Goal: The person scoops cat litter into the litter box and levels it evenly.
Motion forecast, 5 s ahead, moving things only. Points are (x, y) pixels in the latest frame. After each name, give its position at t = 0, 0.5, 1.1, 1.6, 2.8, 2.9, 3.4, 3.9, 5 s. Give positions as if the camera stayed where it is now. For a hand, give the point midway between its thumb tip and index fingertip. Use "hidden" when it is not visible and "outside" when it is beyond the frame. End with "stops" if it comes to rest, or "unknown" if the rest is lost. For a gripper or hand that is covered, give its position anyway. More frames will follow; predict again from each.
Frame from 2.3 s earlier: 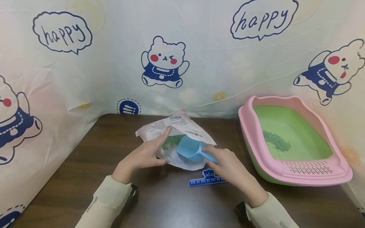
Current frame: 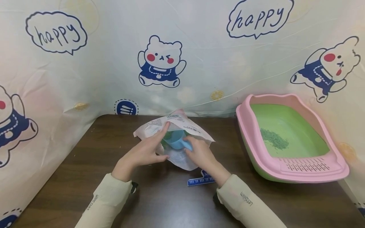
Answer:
blue plastic scoop: (178, 142) (178, 142) (180, 144) (183, 145) (191, 147) (192, 147) (195, 150) (198, 153) (208, 152)
right hand: (178, 145) (180, 145) (184, 148) (188, 151) (201, 155) (202, 155) (207, 158) (210, 162) (225, 162)

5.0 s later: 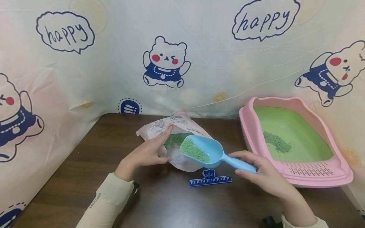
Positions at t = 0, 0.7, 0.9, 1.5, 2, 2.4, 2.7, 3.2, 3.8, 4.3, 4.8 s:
blue plastic scoop: (211, 153) (231, 145) (236, 143) (252, 142) (272, 142) (290, 142) (297, 143) (300, 144) (296, 143) (293, 145) (292, 147)
right hand: (228, 163) (247, 157) (254, 156) (271, 157) (291, 159) (308, 160) (315, 160) (316, 159) (308, 158) (305, 157) (303, 159)

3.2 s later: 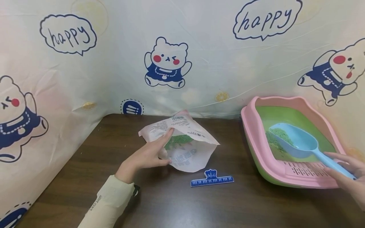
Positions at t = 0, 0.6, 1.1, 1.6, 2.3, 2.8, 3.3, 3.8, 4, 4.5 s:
blue plastic scoop: (303, 144) (299, 144) (296, 145) (295, 147) (296, 147) (295, 145) (298, 146) (305, 146) (307, 146) (306, 143)
right hand: (320, 160) (312, 158) (308, 157) (306, 159) (307, 155) (305, 150) (309, 151) (317, 152) stops

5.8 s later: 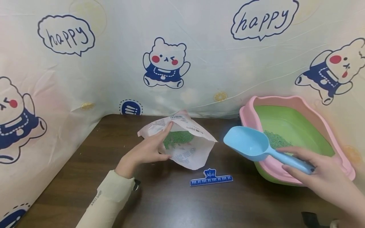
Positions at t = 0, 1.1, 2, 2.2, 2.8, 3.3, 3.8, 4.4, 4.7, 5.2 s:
blue plastic scoop: (258, 146) (208, 157) (192, 152) (189, 151) (182, 148) (178, 144) (176, 143) (174, 142) (175, 143) (177, 145)
right hand: (275, 159) (219, 164) (198, 158) (194, 157) (186, 153) (180, 150) (177, 148) (174, 146) (175, 146) (179, 149)

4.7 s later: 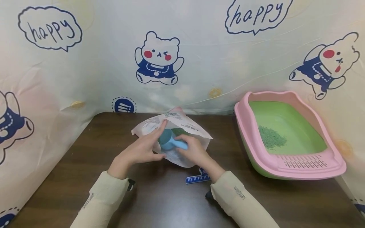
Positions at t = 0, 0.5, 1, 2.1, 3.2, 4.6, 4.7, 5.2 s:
blue plastic scoop: (169, 141) (171, 143) (175, 144) (185, 143) (195, 148) (214, 145) (215, 144) (228, 141)
right hand: (170, 145) (174, 147) (181, 148) (196, 149) (210, 155) (232, 155) (234, 155) (245, 152)

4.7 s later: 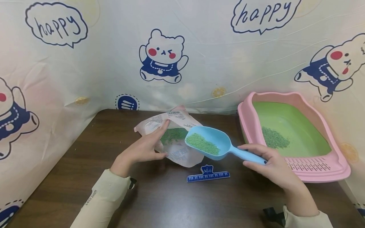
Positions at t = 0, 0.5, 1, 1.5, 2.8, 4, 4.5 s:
blue plastic scoop: (218, 144) (230, 141) (242, 137) (256, 136) (292, 134) (288, 131) (284, 130)
right hand: (237, 155) (248, 153) (261, 150) (276, 150) (310, 150) (299, 143) (293, 137)

